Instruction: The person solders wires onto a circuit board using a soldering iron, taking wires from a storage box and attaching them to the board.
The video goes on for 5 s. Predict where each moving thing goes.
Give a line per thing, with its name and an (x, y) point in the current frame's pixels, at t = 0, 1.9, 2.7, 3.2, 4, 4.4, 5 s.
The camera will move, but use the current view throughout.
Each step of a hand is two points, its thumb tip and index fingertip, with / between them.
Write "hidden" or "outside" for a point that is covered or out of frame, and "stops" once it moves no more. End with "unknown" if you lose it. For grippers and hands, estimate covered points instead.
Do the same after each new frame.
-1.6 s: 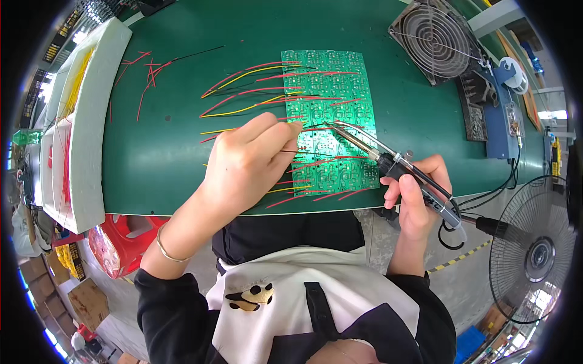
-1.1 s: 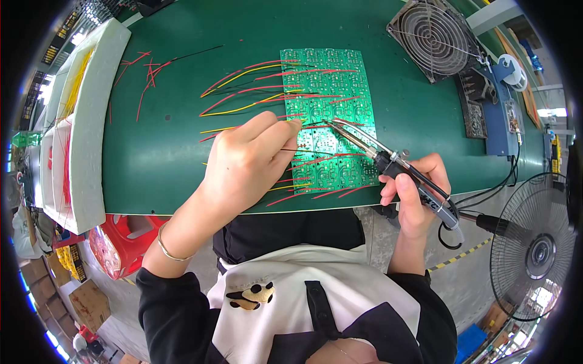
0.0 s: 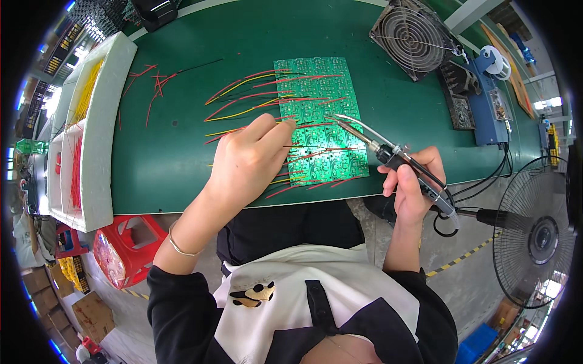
soldering iron with solder feed tube: (396, 161) (382, 167) (386, 164) (385, 169) (437, 123) (412, 156) (398, 181)
thin black wire: (302, 125) hidden (302, 123) (305, 124) (271, 131) stops
thin black wire: hidden hidden hidden hidden (266, 152) (304, 152) (307, 153)
right hand: (402, 165)/(408, 163) (381, 173)/(391, 166) (388, 170)/(397, 164) (385, 173)/(394, 165) (436, 125)/(437, 125) (419, 157)/(419, 157) (408, 183)/(410, 178)

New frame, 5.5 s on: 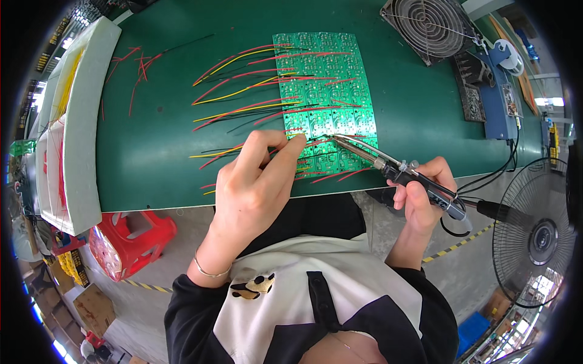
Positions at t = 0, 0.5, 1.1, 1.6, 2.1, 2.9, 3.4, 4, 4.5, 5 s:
soldering iron with solder feed tube: (403, 177) (400, 178) (418, 177) (456, 132) (451, 128) (430, 154) (405, 171) (403, 172) (403, 177) (453, 131)
green circuit board panel: (326, 101) (326, 101) (326, 101) (326, 101) (336, 77) (333, 82) stops
thin black wire: (312, 139) (311, 139) (310, 139) (271, 111) (271, 111) (271, 111) (271, 111) (271, 111) (271, 111) hidden
left hand: (286, 156)/(298, 138) (285, 157)/(298, 139) (280, 156)/(297, 139) (280, 181)/(293, 156) (305, 137)/(311, 118) (298, 143)/(302, 137) (290, 141)/(300, 133) (295, 142)/(300, 134) (291, 140)/(300, 133) (296, 144)/(301, 131)
right hand: (409, 185)/(415, 175) (404, 187)/(412, 177) (432, 187)/(431, 175) (465, 140)/(460, 138) (454, 137)/(454, 134) (441, 162)/(438, 154) (414, 174)/(413, 167) (408, 176)/(410, 170) (410, 181)/(412, 176) (463, 147)/(459, 141)

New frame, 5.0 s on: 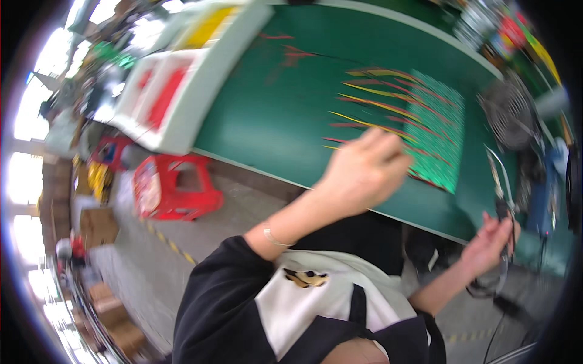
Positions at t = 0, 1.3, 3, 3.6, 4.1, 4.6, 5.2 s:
soldering iron with solder feed tube: (502, 207) (495, 198) (492, 203) (491, 197) (508, 183) (518, 175) (516, 179)
green circuit board panel: (435, 129) (435, 129) (435, 129) (435, 129) (435, 129) (435, 129) (431, 171)
bunch of yellow wires: hidden hidden hidden hidden hidden (370, 7) (439, 98)
left hand: (394, 171)/(402, 163) (225, 29)/(219, 26) (203, 15)/(197, 16) (100, 288)/(140, 233) unknown
right hand: (505, 223)/(504, 218) (499, 201)/(494, 203) (494, 201)/(494, 202) (495, 201)/(494, 202) (505, 182)/(508, 184) (517, 169)/(518, 172) (516, 174)/(517, 175)

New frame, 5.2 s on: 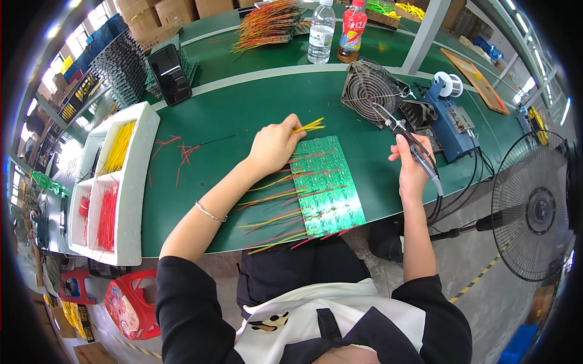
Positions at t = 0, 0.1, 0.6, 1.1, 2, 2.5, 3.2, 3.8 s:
soldering iron with solder feed tube: (404, 139) (404, 140) (410, 139) (397, 144) (393, 148) (410, 140) (409, 137) (382, 147)
bunch of yellow wires: (308, 126) (308, 131) (300, 164) (305, 181) (308, 185) (302, 179) (272, 124) (282, 135)
left hand: (300, 132)/(293, 131) (300, 134)/(293, 132) (292, 162)/(293, 158) (294, 172)/(297, 169) (293, 175)/(298, 169) (289, 168)/(293, 162) (275, 137)/(276, 141) (282, 148)/(279, 146)
right hand: (400, 137)/(404, 136) (401, 137)/(404, 137) (413, 137)/(410, 140) (392, 143)/(399, 138) (383, 145)/(389, 142) (406, 137)/(407, 140) (408, 137)/(409, 140) (382, 149)/(384, 150)

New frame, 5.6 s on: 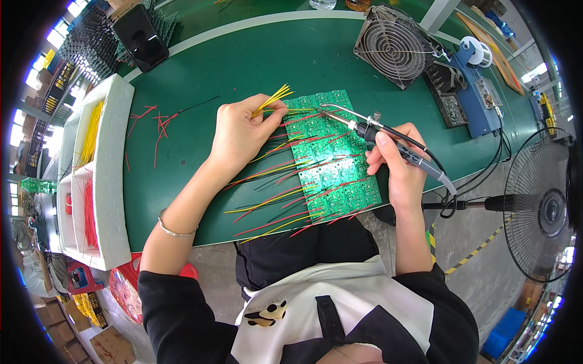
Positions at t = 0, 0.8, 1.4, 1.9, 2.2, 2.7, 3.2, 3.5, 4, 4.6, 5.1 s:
soldering iron with solder feed tube: (378, 138) (434, 128) (428, 122) (427, 126) (402, 146) (387, 153) (385, 153) (397, 151) (437, 131) (429, 122) (404, 125)
green circuit board panel: (332, 155) (332, 155) (331, 147) (331, 147) (331, 147) (331, 147) (331, 147) (331, 147) (331, 147) (321, 122) (318, 122)
bunch of yellow wires: (273, 98) (246, 67) (327, 136) (297, 105) (300, 110) (300, 113) (300, 113) (299, 113) (312, 111) (348, 159) (288, 121)
single yellow wire: (290, 110) (255, 84) stops
left hand: (279, 112)/(277, 109) (259, 93)/(242, 93) (305, 144)/(305, 138) (293, 125)/(286, 117) (294, 127)/(291, 124) (294, 127)/(292, 123) (292, 128)/(290, 124) (295, 128)/(292, 124) (287, 124)/(290, 123) (323, 165)/(320, 163) (281, 123)/(278, 122)
right hand: (381, 136)/(385, 141) (438, 130)/(435, 134) (428, 122)/(428, 124) (429, 129)/(428, 129) (407, 147)/(407, 149) (392, 155)/(394, 155) (390, 155)/(392, 155) (402, 151)/(401, 153) (446, 132)/(441, 135) (429, 121)/(430, 122) (408, 125)/(406, 124)

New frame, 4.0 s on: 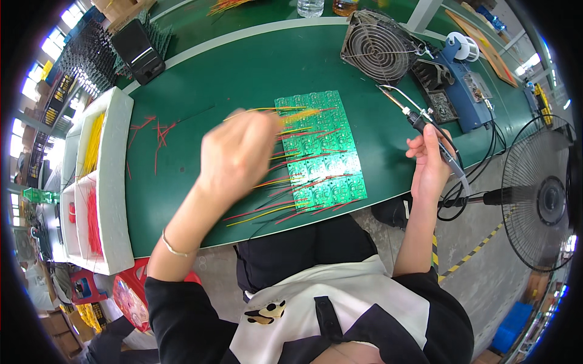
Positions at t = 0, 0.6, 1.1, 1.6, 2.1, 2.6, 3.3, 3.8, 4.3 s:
soldering iron with solder feed tube: (423, 126) (414, 118) (388, 123) (369, 137) (369, 140) (366, 143) (417, 121) (436, 120) (437, 130)
green circuit board panel: (321, 149) (307, 127) stops
bunch of yellow wires: (296, 116) (335, 160) (276, 128) (271, 130) (267, 133) (268, 134) (273, 130) (242, 116) (211, 122)
left hand: (274, 130)/(276, 129) (312, 168)/(308, 166) (269, 130)/(266, 129) (272, 133)/(267, 134) (272, 134)/(266, 136) (271, 135)/(267, 137) (264, 135)/(261, 136) (234, 122)/(230, 122) (201, 140)/(200, 139)
right hand: (431, 126)/(427, 131) (413, 118)/(415, 119) (391, 123)/(390, 123) (376, 133)/(375, 139) (376, 134)/(376, 143) (374, 138)/(375, 145) (425, 122)/(420, 121) (430, 118)/(423, 120) (436, 123)/(427, 128)

